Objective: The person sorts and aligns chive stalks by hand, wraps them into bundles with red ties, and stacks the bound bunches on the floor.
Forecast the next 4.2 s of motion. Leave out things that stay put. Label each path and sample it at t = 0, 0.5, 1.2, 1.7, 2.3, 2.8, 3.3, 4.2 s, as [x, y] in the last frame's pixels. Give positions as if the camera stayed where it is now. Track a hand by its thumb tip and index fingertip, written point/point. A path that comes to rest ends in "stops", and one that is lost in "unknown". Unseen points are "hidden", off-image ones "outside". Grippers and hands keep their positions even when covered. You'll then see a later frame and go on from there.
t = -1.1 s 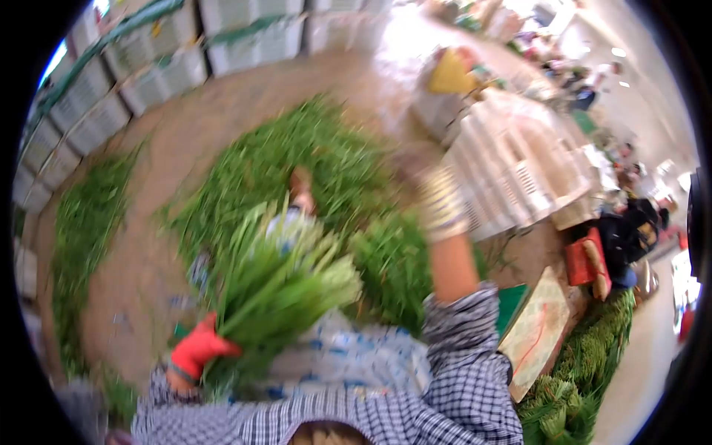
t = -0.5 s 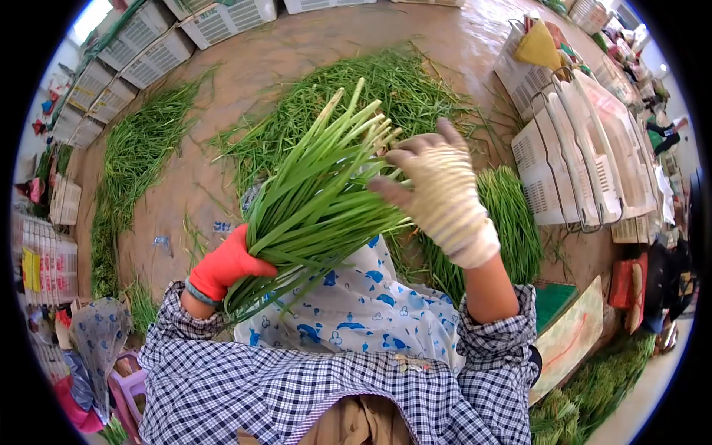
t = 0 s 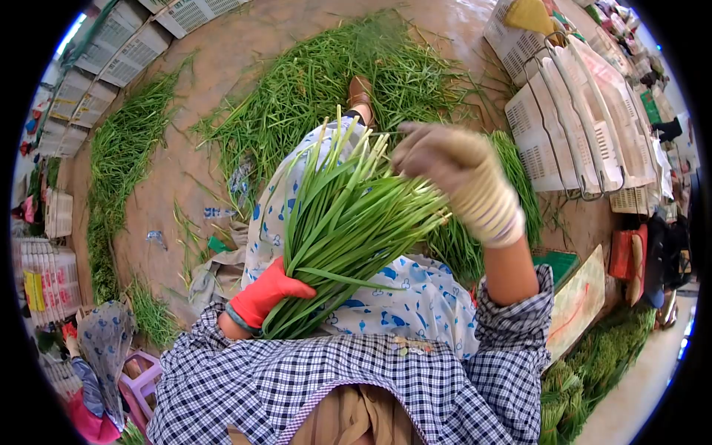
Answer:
bunch of green chives: [345, 228] [331, 232] [337, 231] [340, 231] [341, 226] [342, 219] stops
left hand: [314, 296]/[329, 251] [318, 295]/[325, 258] [315, 293]/[323, 253] [312, 294]/[322, 251] [305, 294]/[319, 258] [304, 294]/[328, 258] [308, 291]/[330, 257] [291, 294]/[319, 267]
right hand: [415, 167]/[410, 166] [357, 198]/[352, 168] [353, 206]/[353, 193] [455, 152]/[447, 137] [430, 203]/[439, 201] [430, 179]/[449, 166] [372, 260]/[375, 248] [481, 97]/[484, 94]

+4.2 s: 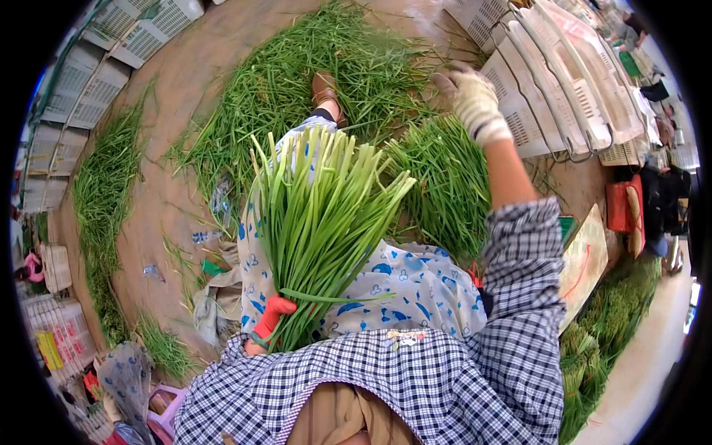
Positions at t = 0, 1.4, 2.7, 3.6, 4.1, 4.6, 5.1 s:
bunch of green chives: [317, 228] [322, 242] [316, 274] [355, 273] [368, 259] [388, 282] [371, 292]
left hand: [286, 310]/[309, 278] [345, 173]/[345, 144] [303, 201]/[355, 127] [338, 248]/[366, 251] [326, 254]/[357, 248] [391, 292]/[389, 285] [376, 260]/[388, 248]
right hand: [446, 75]/[449, 71] [374, 177]/[356, 164] [393, 170]/[371, 148] [391, 242]/[383, 231] [430, 110]/[436, 64] [447, 255]/[424, 192] [414, 249]/[416, 188]

